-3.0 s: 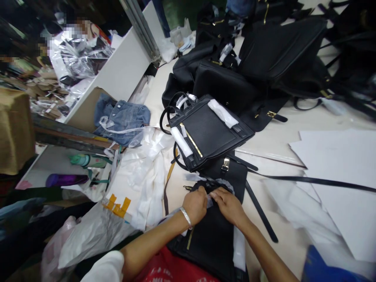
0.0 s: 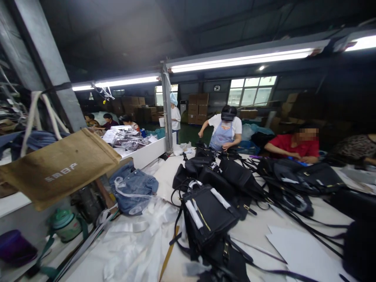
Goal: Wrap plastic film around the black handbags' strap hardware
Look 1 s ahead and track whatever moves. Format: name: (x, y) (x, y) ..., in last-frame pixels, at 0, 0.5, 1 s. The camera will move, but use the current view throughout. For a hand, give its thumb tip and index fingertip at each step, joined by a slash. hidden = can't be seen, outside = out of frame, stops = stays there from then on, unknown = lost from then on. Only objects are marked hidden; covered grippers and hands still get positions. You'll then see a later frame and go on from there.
black handbag with gold zipper: (226, 270) outside outside

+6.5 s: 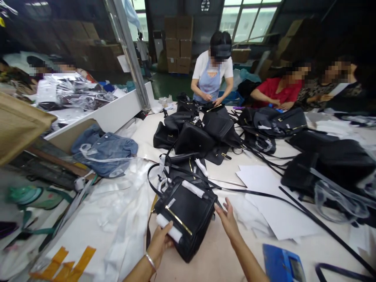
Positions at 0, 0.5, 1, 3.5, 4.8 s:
black handbag with gold zipper: (185, 213) (170, 250) (171, 253) (192, 261) (192, 261)
black handbag with long straps: (187, 169) (187, 169) (183, 176) (172, 180) (181, 176)
left hand: (174, 222)/(173, 220) (154, 235)/(159, 225) (157, 238)/(159, 223) (145, 260)/(148, 261) outside
right hand: (217, 205)/(224, 199) outside (193, 198)/(196, 200) outside (168, 215)/(166, 213)

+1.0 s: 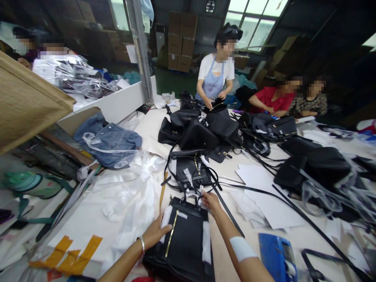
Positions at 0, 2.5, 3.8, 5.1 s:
black handbag with gold zipper: (184, 239) (202, 245) stops
left hand: (171, 225)/(170, 212) (169, 241)/(171, 242) (166, 263)/(166, 264) (157, 246)/(157, 250)
right hand: (202, 190)/(203, 192) outside/(152, 268) (186, 203)/(181, 202) (234, 236)/(232, 244)

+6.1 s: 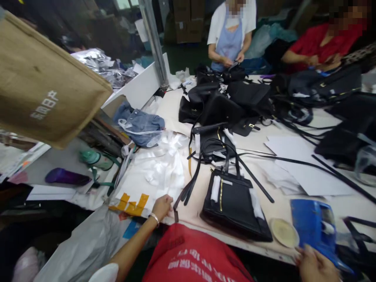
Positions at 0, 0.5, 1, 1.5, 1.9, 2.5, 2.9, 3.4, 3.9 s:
black handbag with long straps: (214, 146) (208, 145) (210, 143) (210, 143) (210, 143) (210, 143) (206, 146) (207, 145) (208, 143)
clear plastic sleeve: hidden (156, 204) (158, 197) (157, 200) (164, 191) (167, 194) (162, 194) (177, 203) (174, 198)
left hand: (173, 198)/(173, 204) (157, 194)/(154, 196) unknown
right hand: (307, 247)/(304, 248) (165, 196)/(169, 203) (156, 201)/(163, 197) (164, 196)/(164, 198) (164, 204)/(165, 203) (170, 191)/(171, 196) (181, 193)/(184, 198) (185, 196)/(187, 197) (188, 195)/(190, 193)

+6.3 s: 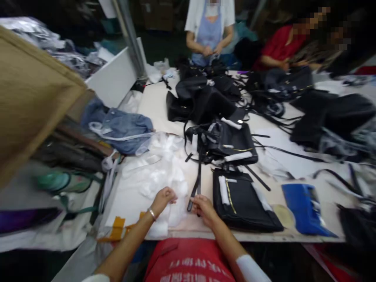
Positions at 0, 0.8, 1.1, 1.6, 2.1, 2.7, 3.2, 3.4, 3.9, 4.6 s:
black handbag with long straps: hidden (202, 143) (202, 143) (203, 143) (205, 141) (207, 138) (209, 136) (207, 136) (205, 139) (201, 145)
clear plastic sleeve: (176, 205) (178, 203) (178, 204) (177, 210) (179, 205) (190, 187) (201, 176) (200, 173) (186, 173) (170, 172)
left hand: (175, 194)/(173, 197) (176, 195)/(174, 197) (176, 194)/(174, 196) (179, 195)/(181, 197) (183, 189)/(180, 193) (194, 179)/(195, 182) (205, 168)/(206, 172) (204, 167)/(204, 171) (201, 165)/(199, 168) (153, 217)/(152, 215)

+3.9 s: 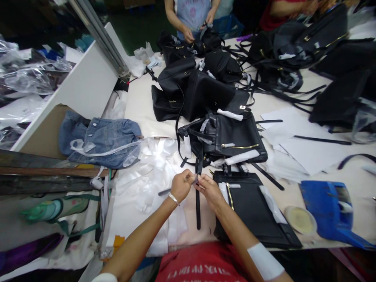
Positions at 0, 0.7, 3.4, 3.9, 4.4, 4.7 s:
clear plastic sleeve: (179, 186) (164, 183) stops
clear plastic sleeve: hidden (157, 240) (169, 248) (165, 236) (169, 239) (172, 234)
left hand: (194, 177)/(193, 180) (149, 236)/(148, 233) (162, 235)/(156, 233) (160, 236)/(158, 234) (166, 236)/(170, 229) (168, 230)/(171, 225)
right hand: (199, 176)/(197, 178) (179, 200)/(183, 201) (186, 241)/(191, 250) (166, 233)/(172, 230) (171, 233)/(173, 236) (174, 228)/(177, 232)

